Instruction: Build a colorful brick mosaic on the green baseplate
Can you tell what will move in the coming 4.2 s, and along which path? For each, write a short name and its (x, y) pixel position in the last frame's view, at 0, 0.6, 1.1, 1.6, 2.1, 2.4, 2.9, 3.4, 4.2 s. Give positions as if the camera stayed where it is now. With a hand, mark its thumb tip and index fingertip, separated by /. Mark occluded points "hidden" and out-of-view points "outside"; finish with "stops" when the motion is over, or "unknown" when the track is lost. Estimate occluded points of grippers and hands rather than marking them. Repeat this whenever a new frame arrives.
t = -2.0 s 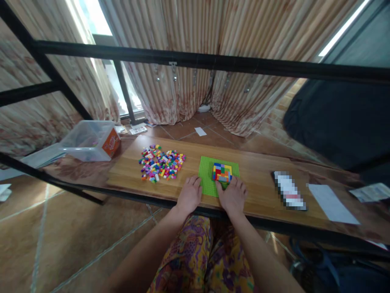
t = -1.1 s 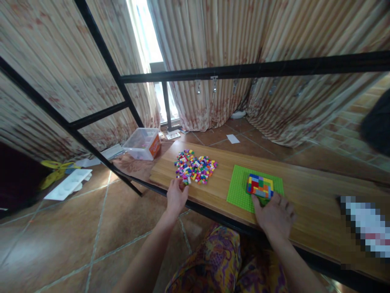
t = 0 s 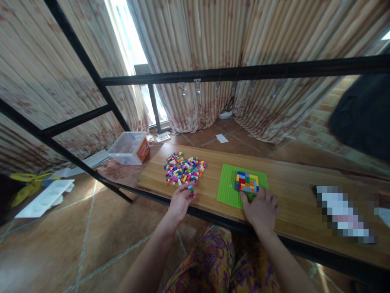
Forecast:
light blue brick: (191, 188) (195, 188) (195, 190) hidden hidden hidden (194, 191) (198, 181) (206, 174)
left hand: (194, 191)/(193, 186) (197, 190)/(196, 184) (197, 188)/(195, 185) (199, 189)/(197, 187) (201, 187)/(197, 189) (194, 181)/(196, 188) (192, 185)/(197, 183) (203, 183)/(202, 179) (184, 174)/(189, 167)

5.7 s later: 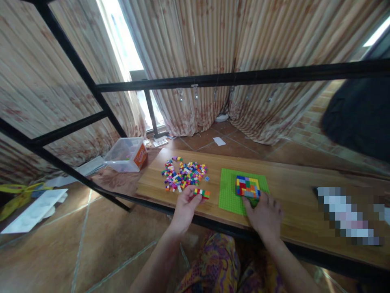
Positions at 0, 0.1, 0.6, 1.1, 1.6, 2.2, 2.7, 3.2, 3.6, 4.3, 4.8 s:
multicolored brick stack: (202, 193) (208, 200) (222, 238) (236, 256) (236, 268) (237, 267) (238, 267) (219, 199) (213, 193) (204, 185) (204, 185)
long red brick: hidden hidden hidden hidden hidden hidden (223, 255) (193, 211) (190, 197) (200, 198) (233, 193)
left hand: (203, 195)/(199, 192) (210, 203)/(205, 199) (224, 236)/(225, 225) (234, 260)/(240, 253) (233, 253)/(239, 262) (230, 257)/(237, 271) (225, 242)/(230, 252) (198, 217)/(197, 207) (194, 198)/(192, 197) (199, 198)/(203, 198) (229, 190)/(231, 197)
right hand: (246, 198)/(261, 193) (246, 197)/(260, 191) (234, 249)/(232, 257) (239, 274)/(223, 277) (242, 274)/(224, 270) (236, 261)/(227, 272) (237, 250)/(231, 265) (215, 192)/(215, 189) (208, 185)/(205, 177) (210, 195)/(206, 186) (237, 195)/(233, 194)

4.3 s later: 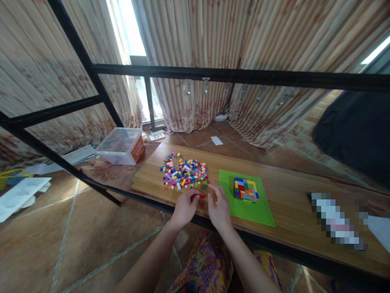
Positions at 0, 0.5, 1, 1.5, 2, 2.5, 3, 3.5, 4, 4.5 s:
long red brick: (199, 196) (235, 194) (246, 178) (246, 178) (245, 178) stops
left hand: (199, 196)/(202, 197) (231, 190)/(232, 197) (241, 174)/(243, 180) (241, 176)/(243, 183) (240, 176)/(241, 183) (239, 176)/(242, 183) (231, 173)/(231, 171) (231, 204)/(234, 196) stops
right hand: (210, 194)/(206, 185) (238, 196)/(234, 194) (251, 178)/(246, 180) (249, 179)/(244, 181) (248, 180)/(243, 181) (248, 179)/(243, 182) (267, 188)/(262, 182) (266, 210)/(262, 203) (262, 210)/(261, 205) (262, 211)/(261, 204)

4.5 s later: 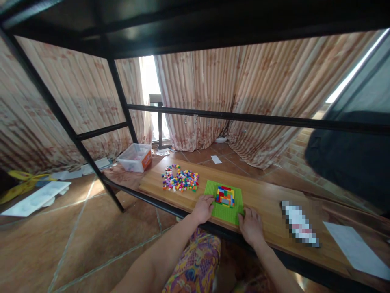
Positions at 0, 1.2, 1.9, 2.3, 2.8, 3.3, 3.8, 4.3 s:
left hand: (213, 205)/(218, 200) (194, 189)/(195, 189) (221, 205)/(220, 205) (224, 196)/(223, 197) (222, 184)/(221, 184) (221, 179)/(220, 180) (198, 182)/(200, 185) (206, 183)/(209, 186)
right hand: (241, 213)/(242, 209) (238, 206)/(239, 204) (219, 201)/(217, 204) (220, 195)/(218, 195) (220, 183)/(219, 186) (232, 181)/(232, 180) (230, 183)/(231, 183) (233, 185)/(234, 186)

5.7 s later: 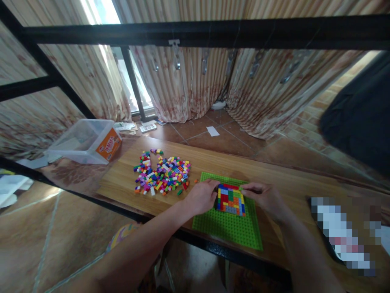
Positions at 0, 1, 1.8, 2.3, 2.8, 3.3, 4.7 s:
light blue brick: hidden hidden (213, 187) (194, 179) (190, 179) stops
left hand: (214, 194)/(220, 187) (185, 176)/(186, 176) (214, 181)/(215, 189) (191, 182)/(194, 185) (171, 169)/(176, 166) (188, 169)/(189, 169) (213, 175)/(215, 179)

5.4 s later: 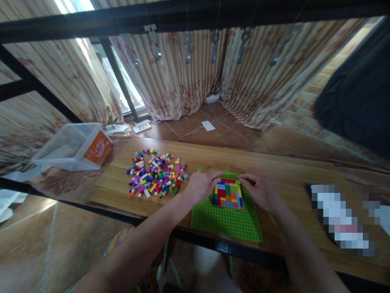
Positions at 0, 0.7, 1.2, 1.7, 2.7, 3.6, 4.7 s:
left hand: (220, 179)/(223, 176) (220, 179)/(222, 181) (220, 178)/(224, 182) (221, 179)/(223, 182) (185, 179)/(189, 178) (223, 183)/(223, 180) (225, 179)/(222, 172)
right hand: (240, 179)/(235, 181) (240, 180)/(234, 180) (242, 180)/(235, 180) (243, 181)/(234, 179) (240, 175)/(234, 173) (240, 175)/(233, 173) (226, 175)/(226, 175)

